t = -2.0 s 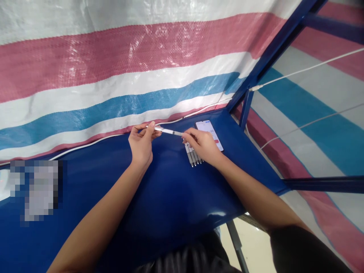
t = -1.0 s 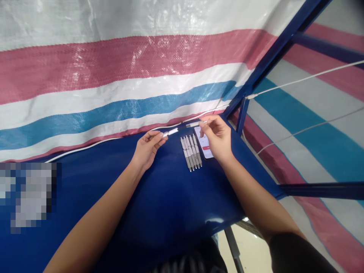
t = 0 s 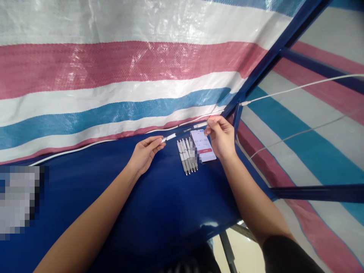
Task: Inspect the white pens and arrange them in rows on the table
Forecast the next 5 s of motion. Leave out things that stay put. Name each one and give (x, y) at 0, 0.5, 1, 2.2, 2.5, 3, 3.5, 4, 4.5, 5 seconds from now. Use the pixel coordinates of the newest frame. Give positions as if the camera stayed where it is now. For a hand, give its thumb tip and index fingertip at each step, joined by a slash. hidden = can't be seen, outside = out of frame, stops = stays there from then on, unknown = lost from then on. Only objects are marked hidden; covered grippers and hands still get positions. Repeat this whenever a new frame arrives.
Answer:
white pen with grey grip: (172, 136) (177, 137) (174, 138) (176, 138) (173, 141) (171, 150) (168, 156) (165, 156) stops
white pen with grey grip: (188, 155) (188, 155) (188, 155) (188, 155) (188, 155) (188, 155) (185, 155) (180, 156) (176, 157) (176, 157)
white pen with grey grip: (191, 155) (191, 155) (191, 155) (191, 155) (191, 155) (191, 155) (187, 151) (182, 152) (179, 155) (180, 156)
white pen with grey grip: (194, 154) (194, 154) (194, 154) (194, 154) (194, 154) (194, 154) (190, 146) (184, 146) (181, 149) (189, 153)
left hand: (163, 138)/(160, 138) (165, 140)/(161, 138) (163, 139)/(156, 136) (172, 118)/(163, 119) (173, 122)/(164, 122) (173, 130)/(166, 130) (174, 137)/(170, 136) (169, 139)/(164, 138) (168, 143)/(164, 141) (169, 143)/(164, 139)
right hand: (207, 118)/(210, 124) (191, 130)/(193, 131) (185, 137)/(191, 143) (177, 141)/(177, 157) (180, 139)/(180, 151) (191, 154)/(200, 161) (187, 163)/(188, 159) (183, 165)/(184, 161) (183, 165)/(184, 164) (186, 163)/(193, 166)

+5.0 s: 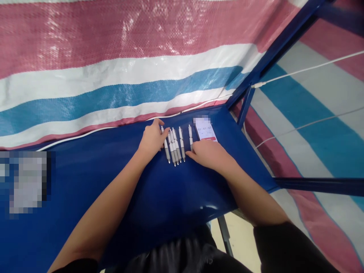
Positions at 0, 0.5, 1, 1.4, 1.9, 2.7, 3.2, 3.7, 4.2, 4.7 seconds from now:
white pen with grey grip: (191, 141) (188, 141) (193, 135) (184, 127) (167, 136) (140, 129) (160, 102) (173, 95) (187, 88) (186, 82)
left hand: (171, 130)/(166, 127) (170, 132)/(168, 130) (170, 130)/(169, 127) (167, 123)/(165, 111) (169, 120)/(170, 129) (176, 133)/(176, 139) (172, 128)/(169, 140) (171, 127)/(168, 138) (172, 129)/(172, 134) (172, 132)/(172, 132)
right hand: (188, 151)/(195, 155) (186, 149)/(189, 153) (188, 143)/(191, 146) (183, 132)/(191, 130) (192, 114)/(195, 132) (183, 130)/(197, 144) (185, 132)/(187, 133) (188, 126)/(192, 130) (194, 117)/(200, 122) (210, 105)/(215, 102)

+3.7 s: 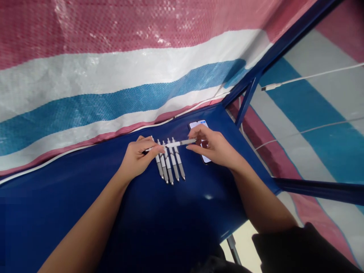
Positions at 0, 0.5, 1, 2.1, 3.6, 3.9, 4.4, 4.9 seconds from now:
white pen with grey grip: (175, 144) (178, 142) (178, 142) (177, 138) (176, 144) (175, 144) (171, 148) (181, 157)
left hand: (165, 145)/(163, 156) (166, 146)/(166, 150) (167, 148)/(167, 149) (166, 147)/(165, 149) (165, 147)/(165, 147) (165, 146)/(164, 146) (162, 147)/(161, 146) (179, 154)/(175, 141)
right hand: (187, 143)/(190, 145) (195, 134)/(201, 136) (215, 118)/(218, 111) (222, 112)/(224, 110) (189, 139)/(193, 146) (184, 145)/(191, 149) (178, 152)/(188, 160) (177, 171)/(169, 146)

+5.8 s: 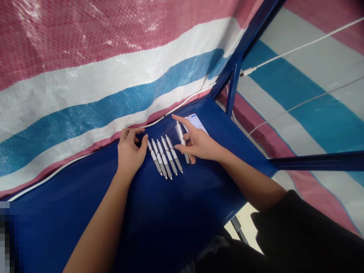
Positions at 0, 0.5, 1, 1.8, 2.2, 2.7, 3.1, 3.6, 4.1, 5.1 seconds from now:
white pen with grey grip: (174, 154) (174, 154) (174, 154) (174, 154) (174, 154) (174, 154) (154, 167) (152, 162) (155, 160) (164, 152)
white pen with grey grip: (183, 142) (182, 142) (183, 144) (185, 151) (186, 139) (189, 144) (182, 154) (182, 147) (182, 142) (195, 150)
left hand: (145, 136)/(145, 131) (148, 137)/(150, 136) (148, 138)/(150, 136) (152, 139)/(153, 138) (173, 138)/(163, 139) (171, 133)/(166, 139) (139, 137)/(141, 146) (138, 136)/(142, 140) (141, 137)/(147, 140) (148, 143)/(149, 136)
right hand: (176, 147)/(170, 119) (175, 146)/(171, 118) (175, 147)/(169, 122) (176, 154)/(168, 134) (180, 142)/(176, 115) (181, 144)/(176, 123) (172, 154)/(164, 134) (173, 149)/(166, 124) (176, 147)/(169, 120) (161, 152)/(179, 161)

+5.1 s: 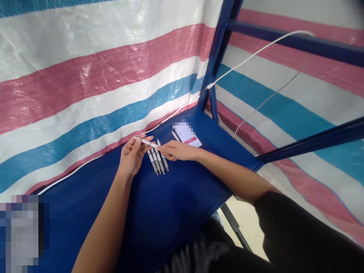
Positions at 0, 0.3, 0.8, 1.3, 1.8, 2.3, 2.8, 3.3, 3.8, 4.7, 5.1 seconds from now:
white pen with grey grip: (154, 145) (157, 143) (152, 149) (152, 142) (153, 140) (160, 135) (157, 134) (159, 136) (160, 138) (158, 142) (157, 143)
left hand: (142, 138)/(145, 136) (144, 136)/(146, 137) (139, 142)/(145, 140) (141, 137)/(143, 138) (141, 138)/(141, 140) (153, 143)/(152, 144) (151, 142)/(152, 145) (154, 143)/(154, 147) (155, 144)/(155, 152) (155, 144)/(154, 147) (154, 142)/(152, 147)
right hand: (154, 147)/(168, 155) (159, 147)/(167, 149) (153, 152)/(162, 159) (159, 142)/(166, 142) (161, 139)/(168, 139) (168, 123)/(172, 122) (177, 114)/(179, 108) (168, 125)/(169, 122) (167, 127)/(168, 124) (165, 134)/(173, 140) (164, 135)/(179, 145)

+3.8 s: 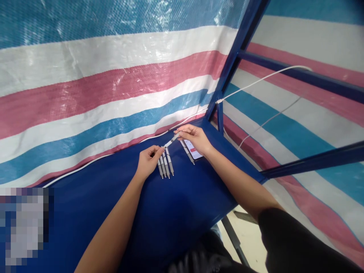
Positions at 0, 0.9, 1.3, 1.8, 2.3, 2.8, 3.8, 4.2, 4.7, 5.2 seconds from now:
white pen with grey grip: (170, 142) (168, 145) (167, 146) (172, 156) (177, 156) (179, 155) (188, 144) (186, 148) (183, 147) (184, 153)
left hand: (164, 148)/(163, 155) (165, 147)/(162, 150) (163, 146)/(161, 150) (171, 146)/(166, 159) (157, 142)/(160, 152) (155, 141)/(158, 151) (164, 150)/(165, 150) (164, 149)/(164, 154) (172, 152)/(168, 157) (173, 155)/(168, 160)
right hand: (178, 133)/(179, 131) (175, 139)/(181, 146) (175, 140)/(187, 151) (169, 159)/(160, 146) (173, 154)/(165, 143) (175, 152)/(169, 141) (184, 141)/(181, 129) (181, 143)/(178, 132) (179, 144)/(176, 134) (178, 148)/(174, 135)

